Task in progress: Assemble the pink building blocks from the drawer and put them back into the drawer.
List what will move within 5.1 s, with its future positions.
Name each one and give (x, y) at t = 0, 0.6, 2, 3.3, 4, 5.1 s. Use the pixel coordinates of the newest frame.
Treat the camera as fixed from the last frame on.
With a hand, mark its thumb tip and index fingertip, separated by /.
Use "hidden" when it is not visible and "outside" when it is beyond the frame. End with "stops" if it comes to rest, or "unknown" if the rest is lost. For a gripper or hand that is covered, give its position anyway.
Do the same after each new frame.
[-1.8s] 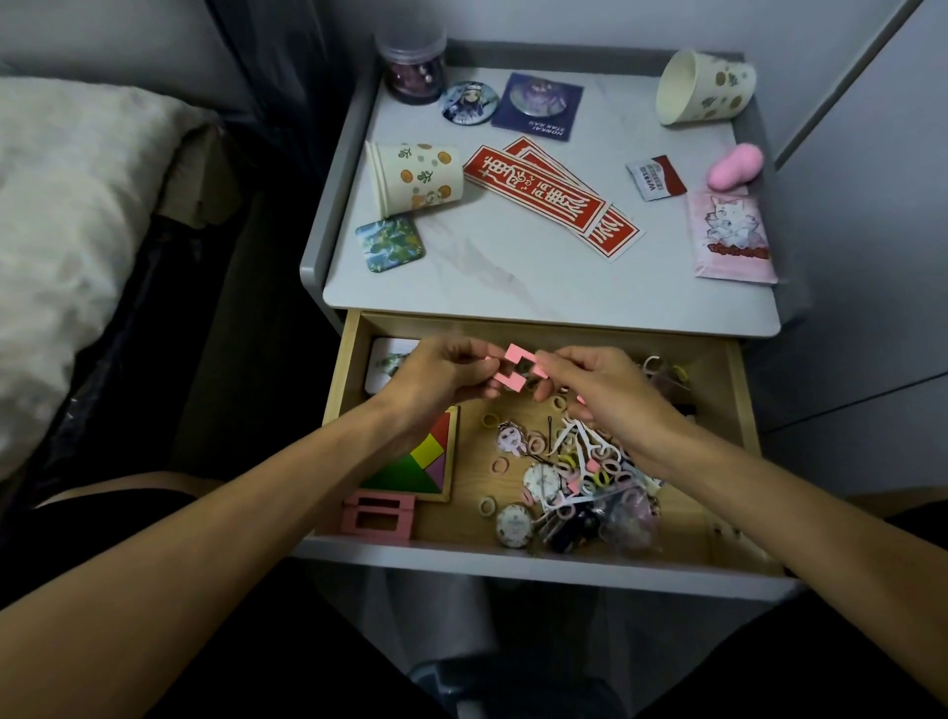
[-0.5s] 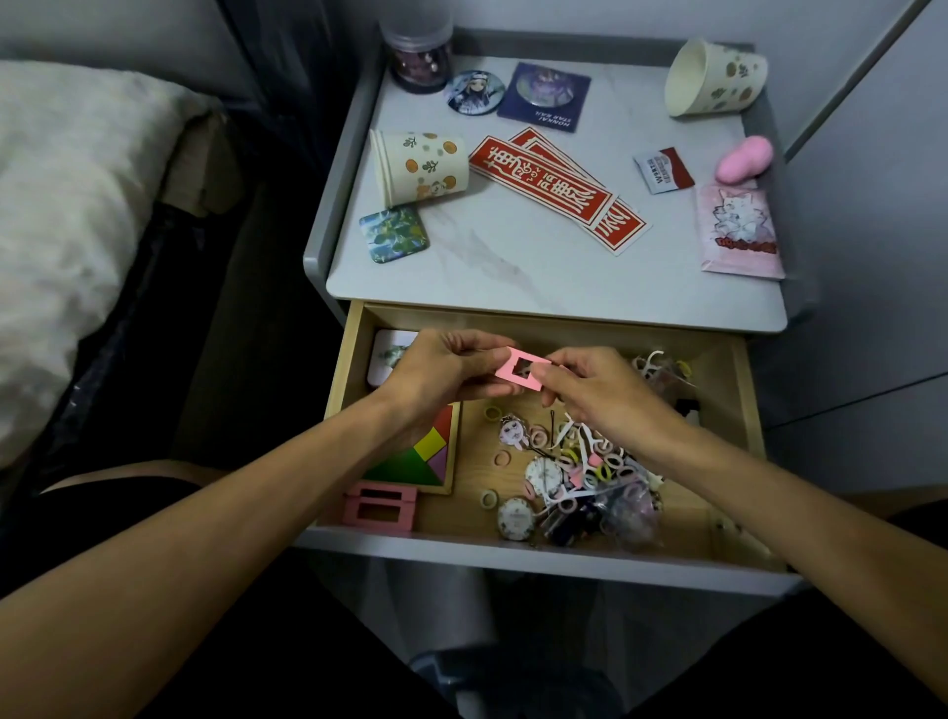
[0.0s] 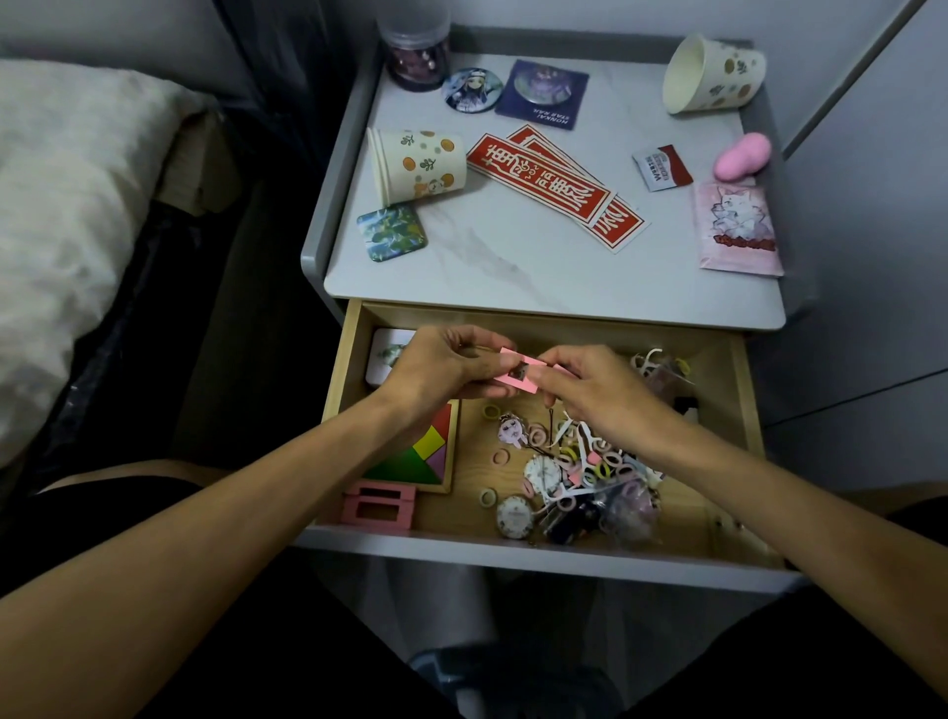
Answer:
pink block assembly: (520, 371) (513, 378) (525, 384) (511, 379) (499, 364) (434, 507)
small pink block: hidden (563, 358) (523, 356) (517, 354) (504, 345) (435, 493)
left hand: (513, 362)/(514, 353) (503, 367)/(506, 359) (514, 377)/(521, 363) (507, 365)/(511, 360) (492, 355)/(495, 356) (351, 360)/(337, 372)
right hand: (527, 367)/(528, 391) (560, 373)/(535, 323) (524, 361)/(528, 347) (526, 364)/(520, 336) (509, 400)/(512, 331) (453, 503)/(419, 467)

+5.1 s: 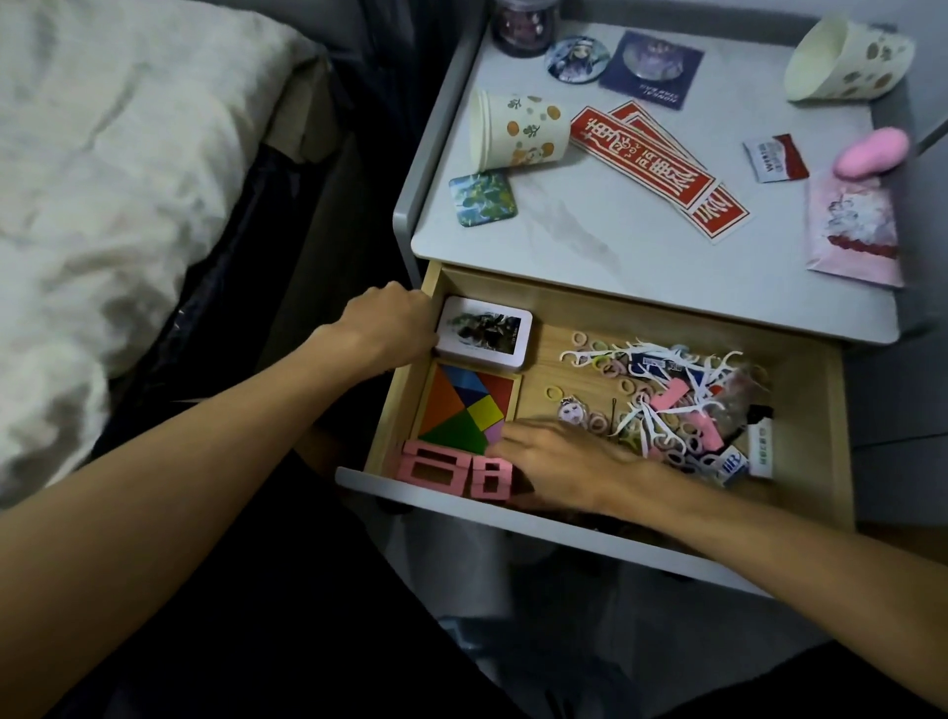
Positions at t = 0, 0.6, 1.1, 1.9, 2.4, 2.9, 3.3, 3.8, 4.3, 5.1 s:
pink block assembly: (668, 394) (668, 394) (668, 394) (668, 394) (668, 394) (668, 394) (668, 394) (676, 380) (683, 366) (606, 382)
small pink block: (705, 430) (705, 430) (705, 430) (705, 430) (705, 430) (705, 430) (705, 430) (726, 428) (748, 426) hidden
left hand: (425, 323)/(412, 333) (431, 331)/(415, 329) (432, 327)/(417, 328) (432, 331)/(417, 327) (433, 332)/(421, 327) (417, 317)/(410, 321) (625, 365)/(620, 359) (688, 393)/(675, 381) (696, 366)/(693, 366) (612, 364)/(625, 365)
right hand: (508, 477)/(477, 437) (514, 463)/(473, 451) (505, 468)/(462, 446) (507, 476)/(460, 444) (501, 468)/(442, 427) (508, 463)/(436, 437) (712, 409)/(732, 408) (722, 425)/(715, 384) (734, 417)/(718, 419) (665, 463)/(635, 444)

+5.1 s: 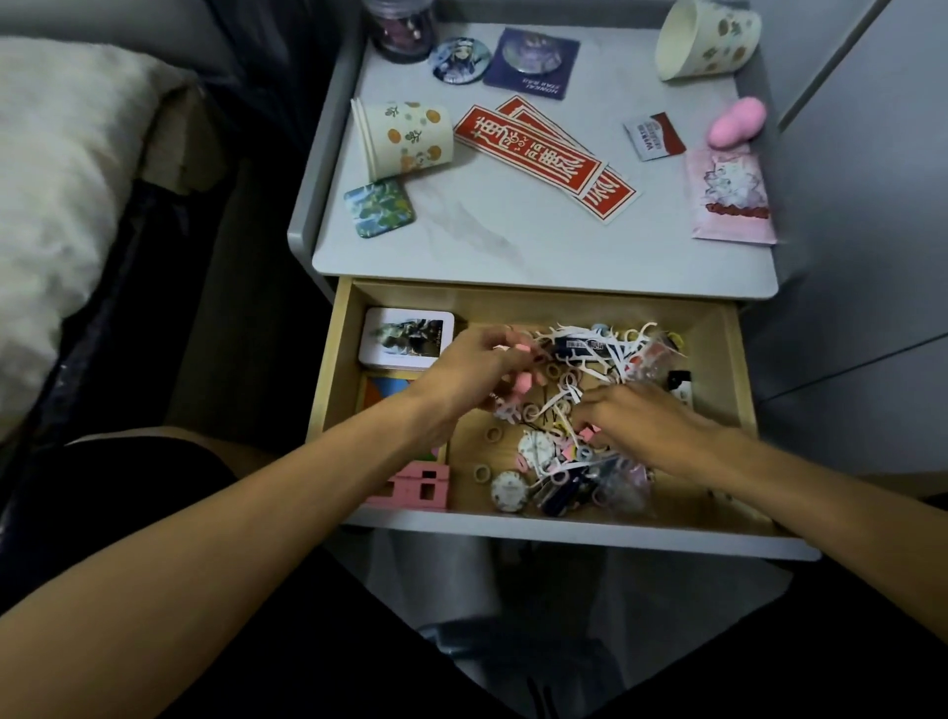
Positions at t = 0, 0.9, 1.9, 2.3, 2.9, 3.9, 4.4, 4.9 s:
pink block assembly: (523, 371) (500, 400) (517, 364) (504, 349) (500, 349) (496, 360) (502, 369) (505, 365)
small pink block: hidden hidden (612, 363) (565, 337) (545, 343) (526, 341) (517, 340) (508, 341)
left hand: (524, 353)/(538, 351) (508, 392)/(515, 393) (522, 354)/(529, 348) (507, 348)/(506, 332) (484, 330)/(493, 328) (487, 343)/(491, 340) (496, 352)/(496, 348) (496, 360)/(503, 349)
right hand: (597, 439)/(568, 425) (614, 437)/(568, 430) (581, 375)/(574, 370) (522, 342)/(522, 317) (503, 353)/(494, 330) (533, 313)/(526, 340) (516, 348)/(506, 322) (507, 355)/(502, 325)

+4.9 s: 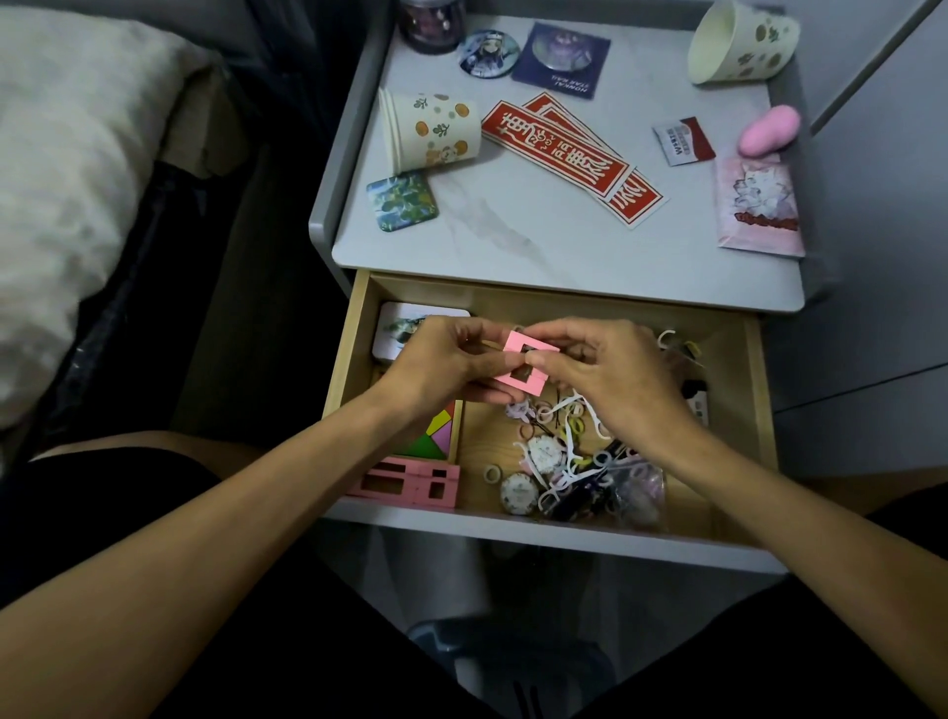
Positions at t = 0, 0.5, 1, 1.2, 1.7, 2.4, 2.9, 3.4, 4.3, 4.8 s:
pink block assembly: (524, 368) (524, 367) (515, 360) (508, 360) (495, 363) (396, 448) (386, 463) (377, 478) (364, 478) (365, 475)
small pink block: (530, 344) (528, 344) (522, 340) (516, 341) (503, 344) (397, 432) (387, 448) (378, 463) (366, 462) (368, 461)
pile of floss picks, hair ties and trinkets: (579, 457) (579, 457) (579, 457) (579, 457) (579, 457) (579, 457) (579, 457) (579, 457) (579, 457) (553, 445)
left hand: (516, 362)/(524, 352) (513, 363)/(520, 354) (506, 354)/(513, 352) (500, 354)/(509, 352) (485, 356)/(493, 357) (343, 334)/(324, 343) (343, 334)/(341, 359) (347, 337)/(342, 358) (346, 340)/(339, 363) (348, 335)/(342, 346)
right hand: (528, 357)/(524, 327) (524, 353)/(521, 330) (514, 368)/(513, 320) (511, 393)/(514, 317) (500, 401)/(505, 329) (404, 460)/(396, 406) unknown

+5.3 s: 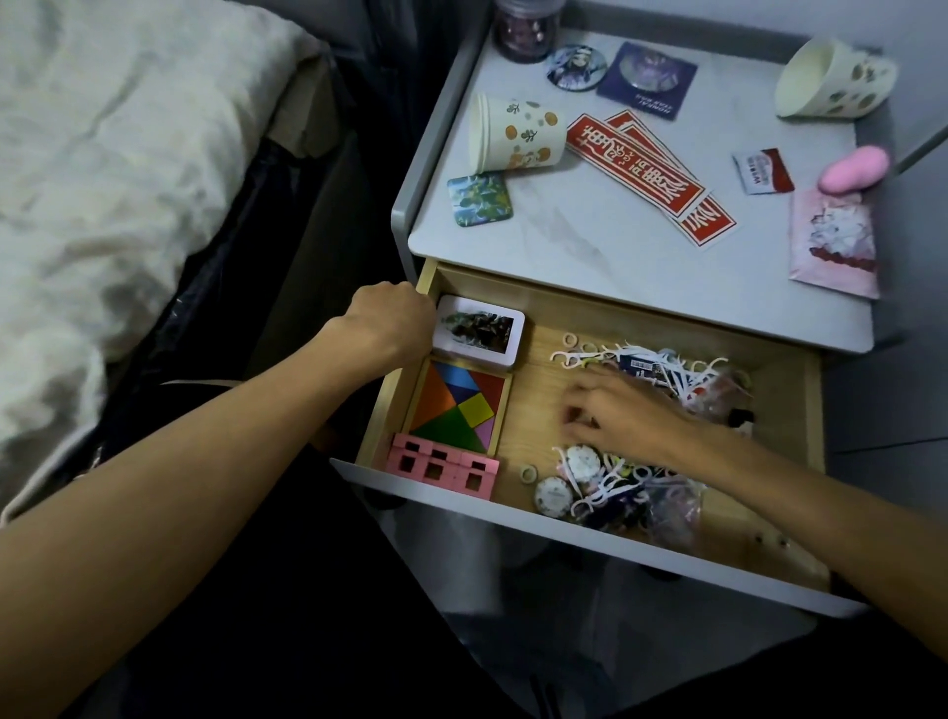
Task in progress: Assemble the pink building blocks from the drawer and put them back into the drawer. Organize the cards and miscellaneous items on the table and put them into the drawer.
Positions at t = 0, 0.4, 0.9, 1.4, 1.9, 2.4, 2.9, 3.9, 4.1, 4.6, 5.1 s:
stack of red cards: (649, 172) (649, 172) (649, 172) (649, 172) (649, 172) (649, 172) (649, 172) (643, 179) (673, 198) (684, 210) (688, 215)
pile of floss picks, hair ties and trinkets: (643, 445) (646, 442) (646, 446) (656, 452) (664, 449) (678, 439) (669, 455) (692, 427) stops
left hand: (418, 319)/(410, 327) (419, 319)/(411, 326) (415, 314)/(409, 322) (454, 294)/(430, 302) (489, 327)/(466, 317) (482, 315)/(457, 312) (493, 320)/(469, 310) (569, 183)/(580, 190) (582, 201)/(589, 209) (637, 244)/(651, 259) (630, 263)/(633, 253)
right hand: (559, 431)/(560, 426) (548, 463)/(547, 461) (590, 382)/(583, 367) (597, 400)/(595, 371) (590, 433)/(591, 426) (541, 477)/(536, 474) (588, 377)/(583, 356) (626, 201)/(670, 180) (657, 211)/(680, 203) (701, 220)/(682, 220) (735, 217)/(716, 220)

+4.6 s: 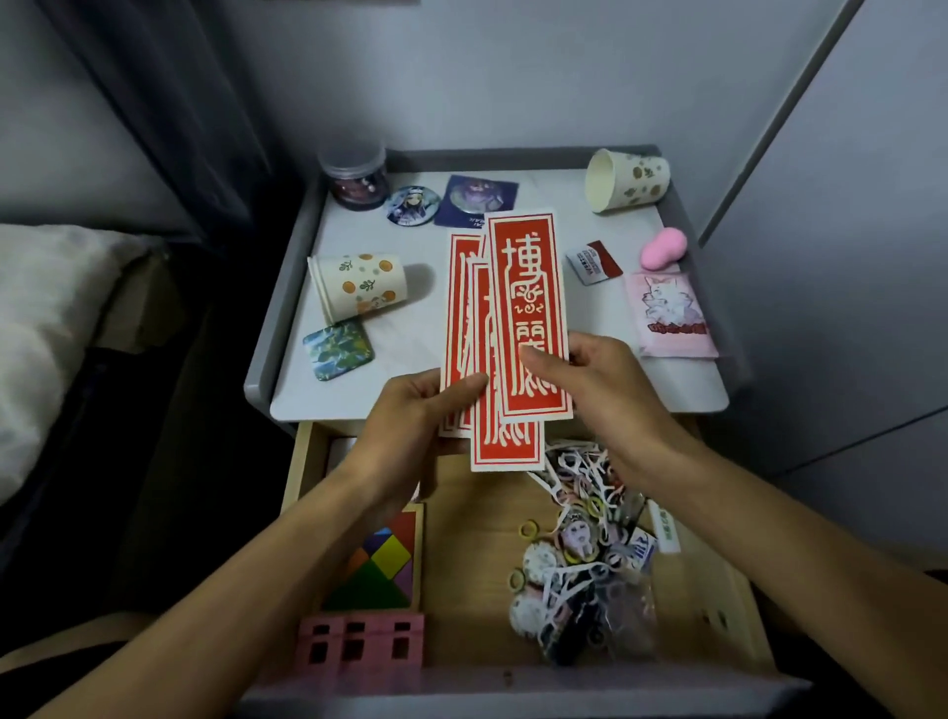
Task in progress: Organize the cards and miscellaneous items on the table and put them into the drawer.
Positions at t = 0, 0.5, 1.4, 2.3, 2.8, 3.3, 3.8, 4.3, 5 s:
stack of red cards: (511, 334) (519, 335) (522, 332) (479, 370) (490, 371) (507, 368) (507, 384) (512, 385) (470, 489)
left hand: (476, 376)/(498, 382) (475, 395)/(482, 378) (443, 422)/(441, 396) (484, 386)/(506, 388) (496, 434)/(512, 410) (507, 423)/(509, 425) (495, 433)/(496, 432) (491, 419)/(475, 413) (368, 424)/(354, 459)
right hand: (524, 344)/(515, 341) (559, 329)/(547, 331) (545, 336)/(536, 328) (492, 376)/(491, 361) (513, 325)/(535, 273) (488, 354)/(524, 283) (483, 369)/(530, 289) (486, 376)/(528, 312) (480, 490)/(475, 485)

